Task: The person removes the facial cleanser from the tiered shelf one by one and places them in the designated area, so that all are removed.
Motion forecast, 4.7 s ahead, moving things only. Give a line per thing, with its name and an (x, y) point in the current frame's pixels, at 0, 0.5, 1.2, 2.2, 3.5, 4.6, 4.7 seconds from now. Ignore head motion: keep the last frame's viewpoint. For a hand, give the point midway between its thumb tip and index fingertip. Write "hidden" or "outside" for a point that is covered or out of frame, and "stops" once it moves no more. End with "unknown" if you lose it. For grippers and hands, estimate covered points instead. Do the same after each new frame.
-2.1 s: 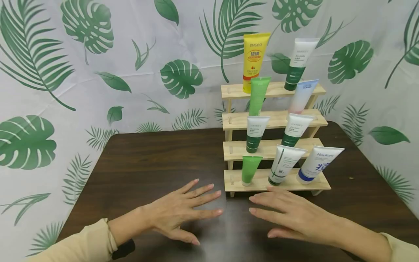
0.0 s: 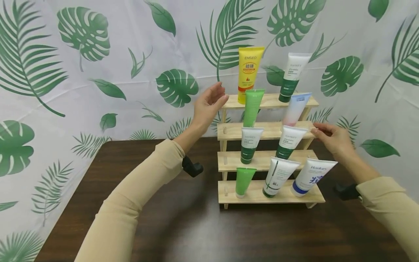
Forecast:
yellow cleanser tube: (248, 74) (248, 74) (249, 74) (239, 75) (178, 141) (182, 163) (182, 164)
left hand: (226, 90) (239, 75) (246, 69) (237, 72) (178, 134) (182, 155) (182, 156)

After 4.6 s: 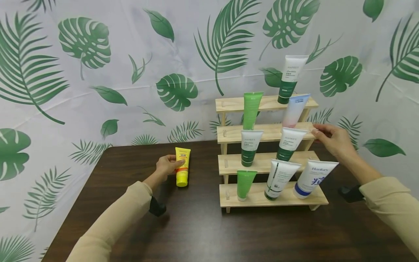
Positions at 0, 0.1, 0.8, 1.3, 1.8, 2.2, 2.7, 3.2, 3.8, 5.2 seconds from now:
left hand: (182, 159) (183, 159) (182, 161) (180, 161) (179, 161) (175, 143) (199, 101) (242, 67) (274, 59) (288, 60)

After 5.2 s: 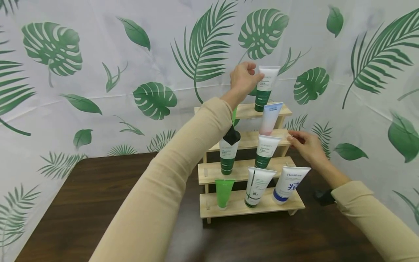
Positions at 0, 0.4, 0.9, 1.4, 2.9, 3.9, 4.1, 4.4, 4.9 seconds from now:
white and dark green cleanser tube: (264, 88) (265, 88) (265, 89) (264, 89) (194, 83) (142, 143) (140, 152) (139, 163) (140, 172)
left hand: (262, 70) (265, 70) (265, 72) (264, 72) (187, 66) (138, 126) (137, 136) (137, 147) (139, 158)

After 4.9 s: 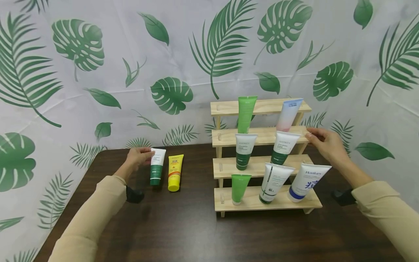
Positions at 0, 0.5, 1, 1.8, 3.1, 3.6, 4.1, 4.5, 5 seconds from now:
left hand: (156, 152) (157, 155) (157, 158) (156, 161) (153, 155) (174, 137) (199, 126) (217, 119) (232, 113)

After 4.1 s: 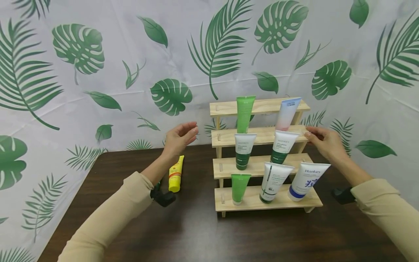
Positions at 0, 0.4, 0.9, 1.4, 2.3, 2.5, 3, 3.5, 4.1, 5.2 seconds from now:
long light green cleanser tube: (244, 116) (244, 116) (244, 116) (244, 116) (243, 117) (244, 117) (235, 116) (220, 115) (197, 118) (159, 147)
left hand: (199, 127) (215, 119) (230, 113) (239, 110) (243, 110) (243, 110) (234, 108) (219, 106) (195, 110) (158, 138)

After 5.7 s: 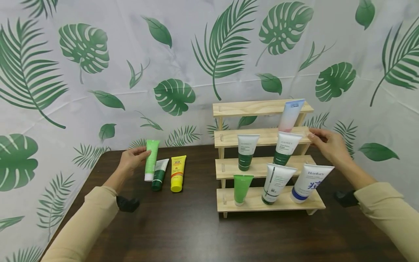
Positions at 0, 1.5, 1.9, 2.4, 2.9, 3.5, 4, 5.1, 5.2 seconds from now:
long light green cleanser tube: (151, 160) (143, 175) (144, 176) (143, 177) (143, 177) (147, 174) stops
left hand: (151, 149) (145, 167) (145, 168) (144, 168) (144, 169) (144, 155) (182, 130) (273, 106) (276, 107)

